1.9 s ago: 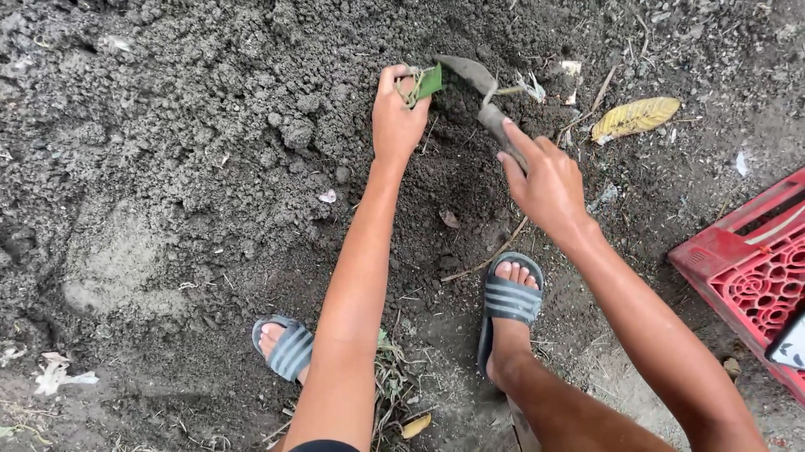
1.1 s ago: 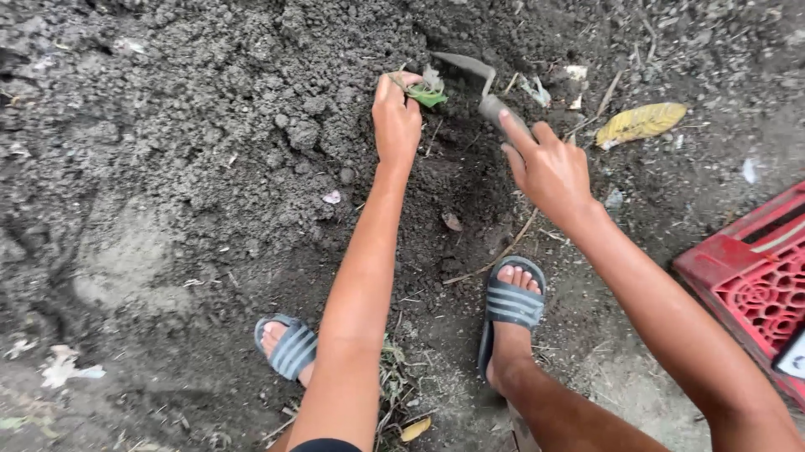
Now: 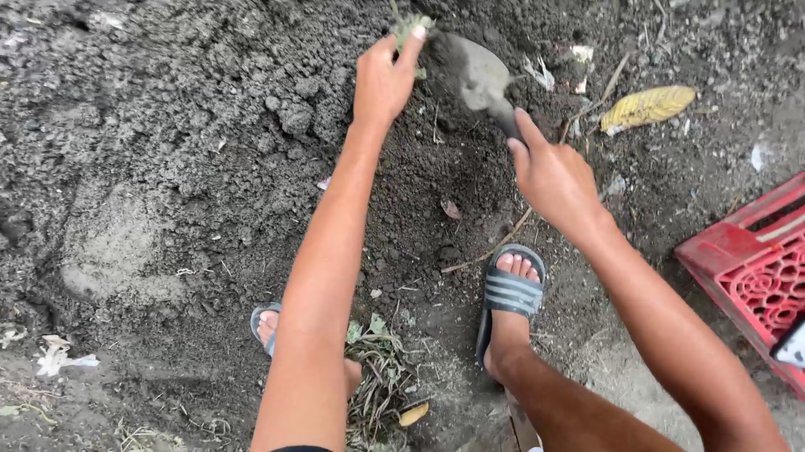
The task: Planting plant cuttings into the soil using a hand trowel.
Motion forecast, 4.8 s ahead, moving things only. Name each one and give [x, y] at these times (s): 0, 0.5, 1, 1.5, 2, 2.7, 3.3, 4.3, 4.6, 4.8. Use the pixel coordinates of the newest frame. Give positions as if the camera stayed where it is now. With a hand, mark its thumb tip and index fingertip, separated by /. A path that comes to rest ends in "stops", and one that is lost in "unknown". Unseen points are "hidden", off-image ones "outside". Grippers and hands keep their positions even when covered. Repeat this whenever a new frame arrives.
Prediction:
metal hand trowel: [494, 100] [475, 101] [487, 112] [467, 40] [480, 65] [472, 73] [489, 154] [477, 151] stops
cutting with a bright green leaf: [411, 38] [423, 61] [436, 72] [436, 72] [419, 55] [415, 77] [418, 64] [412, 49] [414, 59] [418, 51]
left hand: [426, 27]/[404, 27] [408, 84]/[404, 52] [438, 93]/[409, 46] [424, 92]/[386, 27] [422, 65]/[409, 52] [409, 84]/[405, 63] [399, 41]/[396, 56] [409, 56]/[409, 41] [405, 58]/[389, 49] [369, 31]/[364, 29]
right hand: [513, 143]/[521, 110] [500, 138]/[501, 109] [510, 154]/[513, 123] [504, 89]/[502, 51] [514, 119]/[507, 79] [511, 104]/[510, 75] [533, 194]/[527, 157] [514, 188]/[511, 154] [518, 188]/[514, 155] [517, 194]/[512, 162]

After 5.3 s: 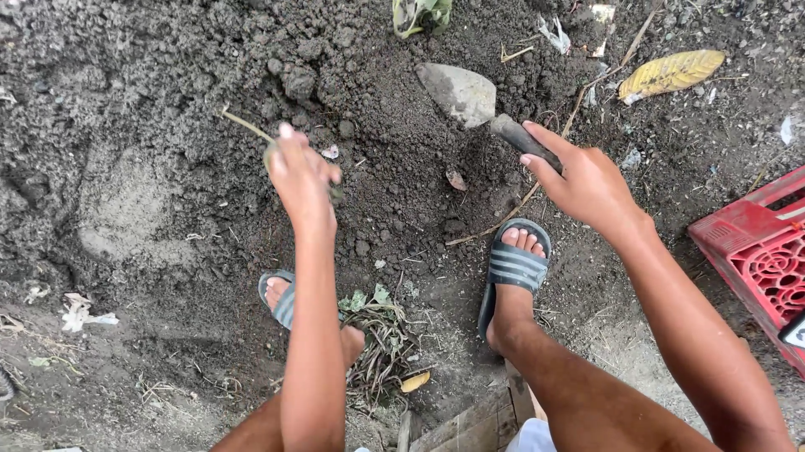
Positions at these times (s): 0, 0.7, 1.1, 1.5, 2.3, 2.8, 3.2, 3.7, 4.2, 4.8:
metal hand trowel: [492, 118] [510, 109] [508, 110] [517, 110] [518, 112] [519, 110] [511, 95] [506, 101] [475, 109] [441, 150]
thin bare stem cutting: [274, 143] [374, 80] [375, 59] [400, 55] [417, 45] [407, 39] [400, 35] [390, 29] [390, 29] hidden
left hand: [284, 136]/[301, 138] [386, 80]/[390, 58] [389, 54]/[374, 33] [403, 62]/[376, 41] [415, 69]/[417, 65] [396, 36]/[411, 11] [406, 47]/[418, 35] [380, 35]/outside [379, 198]/[376, 178] [378, 315]/[366, 306]
right hand: [532, 165]/[528, 130] [543, 156]/[547, 117] [542, 157]/[543, 119] [547, 158]/[551, 120] [552, 161]/[554, 123] [556, 161]/[555, 126] [536, 152]/[542, 113] [537, 156]/[537, 120] [506, 156]/[506, 125] [472, 179]/[476, 137]

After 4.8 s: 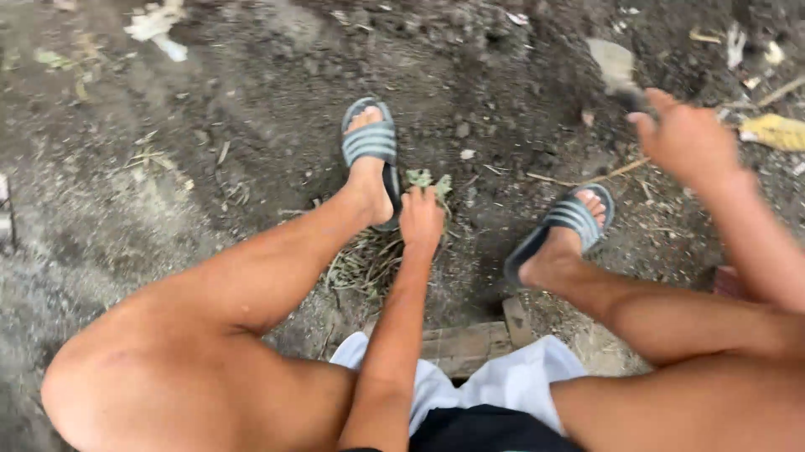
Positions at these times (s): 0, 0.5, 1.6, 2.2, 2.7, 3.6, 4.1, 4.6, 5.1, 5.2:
metal hand trowel: [624, 85] [558, 169] [493, 175] [482, 178] [502, 176] [454, 148] [472, 136] [459, 130] [480, 136] [476, 148]
wilted vine cutting with pale leaves: [428, 185] [428, 185] [388, 172] [413, 174] [398, 166] [430, 201] [422, 202] [418, 199] [368, 157] [365, 157]
left hand: [434, 209]/[431, 195] [417, 207]/[421, 208] [394, 178]/[384, 184] [414, 201]/[416, 203] [394, 172]/[403, 196] [425, 229]/[422, 194] [343, 195]/[357, 188] [416, 224]/[421, 221] [342, 173]/[363, 160] [345, 162]/[366, 174]
right hand: [638, 117]/[652, 95] [584, 208]/[592, 176] [524, 215]/[528, 181] [517, 216]/[519, 183] [529, 214]/[531, 179] [483, 213]/[473, 196] [491, 201]/[490, 187] [487, 204]/[483, 194] [510, 192]/[495, 176] [505, 204]/[494, 186]

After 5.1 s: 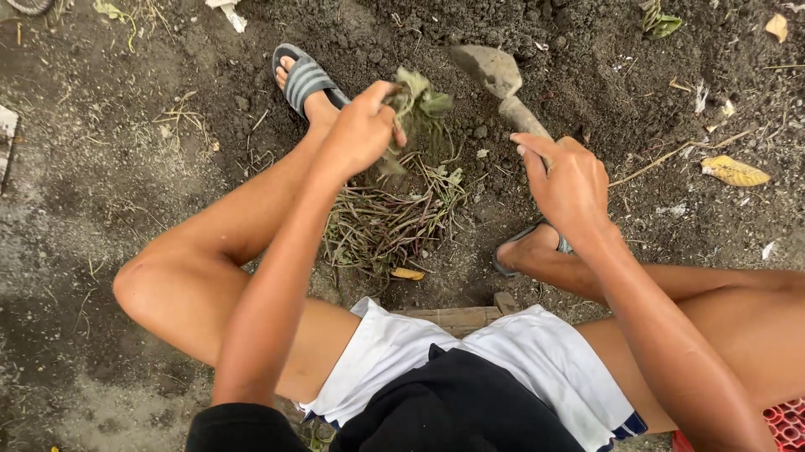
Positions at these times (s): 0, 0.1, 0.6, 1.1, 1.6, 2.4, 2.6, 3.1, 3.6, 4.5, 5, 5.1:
metal hand trowel: [508, 99] [505, 109] [518, 122] [544, 113] [613, 59] [548, 133] [548, 142] [553, 134] [652, 142] [621, 148] [645, 130] [670, 101]
wilted vine cutting with pale leaves: [414, 103] [420, 92] [425, 59] [463, 75] [508, 111] [478, 125] [471, 154] [515, 163] [503, 104] [575, 58] [639, 38] [646, 39]
left hand: [392, 111]/[407, 107] [405, 92]/[418, 108] [405, 85]/[414, 60] [420, 83]/[431, 78] [482, 98]/[507, 106] [420, 63]/[437, 72] [436, 71]/[440, 116] [513, 176]/[528, 163] [540, 77]/[536, 99] [611, 42]/[589, 30] [650, 11]/[650, 26] [656, 12]/[661, 26]
right hand: [529, 149]/[516, 137] [525, 159]/[515, 145] [536, 164]/[516, 151] [550, 164]/[536, 146] [557, 146]/[570, 121] [526, 160]/[544, 167] [523, 167]/[537, 171] [539, 174]/[540, 165] [636, 170]/[649, 188] [617, 202]/[626, 179] [625, 160]/[642, 146] [629, 119]/[686, 81]

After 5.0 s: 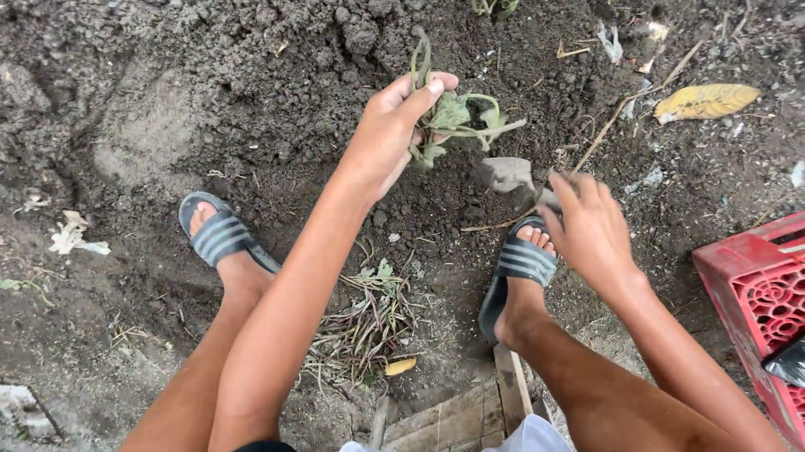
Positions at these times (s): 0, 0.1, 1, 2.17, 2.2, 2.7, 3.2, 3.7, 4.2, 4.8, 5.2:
metal hand trowel: [535, 191] [530, 188] [530, 188] [530, 188] [530, 188] [530, 188] [530, 188] [530, 188] [522, 200] [343, 164] [197, 202]
wilted vine cutting with pale leaves: [450, 116] [458, 117] [452, 87] [442, 154] [449, 150] [431, 169] [423, 178] [341, 133] [278, 232] [355, 148] [350, 176]
left hand: [439, 85]/[457, 86] [446, 84]/[468, 88] [404, 92]/[412, 69] [427, 141]/[439, 124] [428, 144]/[438, 129] [415, 158]/[420, 145] [386, 116]/[402, 118] [322, 112]/[335, 96] [228, 194]/[229, 208] [346, 157]/[342, 141] [336, 137]/[337, 127]
right hand: [540, 207]/[554, 173] [512, 175]/[554, 103] [536, 168]/[522, 149] [466, 159]/[462, 138] [468, 159]/[464, 138] [452, 176]/[452, 162] [498, 209]/[499, 201] [566, 248]/[582, 217] [560, 248]/[582, 231] [512, 162]/[504, 136] [483, 201]/[459, 180]

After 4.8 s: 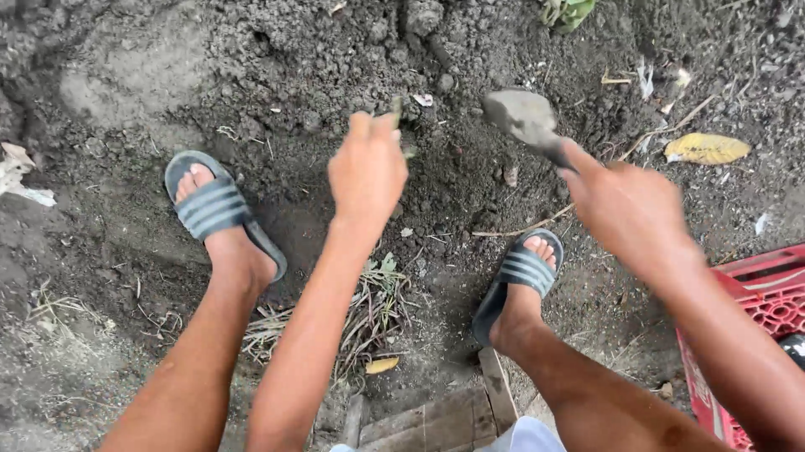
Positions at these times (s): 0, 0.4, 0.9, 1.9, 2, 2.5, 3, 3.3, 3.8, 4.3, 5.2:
metal hand trowel: [546, 138] [410, 146] [437, 120] [524, 103] [520, 109] [572, 92] [601, 146] [728, 155] [679, 66] [663, 85] [739, 87]
wilted vine cutting with pale leaves: [401, 132] [383, 161] [416, 110] [419, 152] [419, 147] [414, 144] [425, 138] [415, 136] stops
left hand: [391, 140]/[388, 122] [379, 117]/[378, 106] [411, 111]/[419, 99] [431, 86]/[425, 96] [434, 81]/[438, 95] [422, 76]/[423, 72] [446, 81]/[448, 87] [432, 92]/[440, 94] [452, 90]/[450, 79] [450, 93]/[436, 73] [449, 92]/[448, 90]
right hand: [569, 173]/[559, 147] [540, 207]/[516, 182] [526, 179]/[504, 153] [545, 155]/[523, 119] [514, 163]/[497, 133] [542, 155]/[541, 127] [535, 216]/[508, 186] [547, 245]/[544, 191] [592, 167]/[606, 110] [560, 179]/[549, 148] [604, 174]/[610, 131]

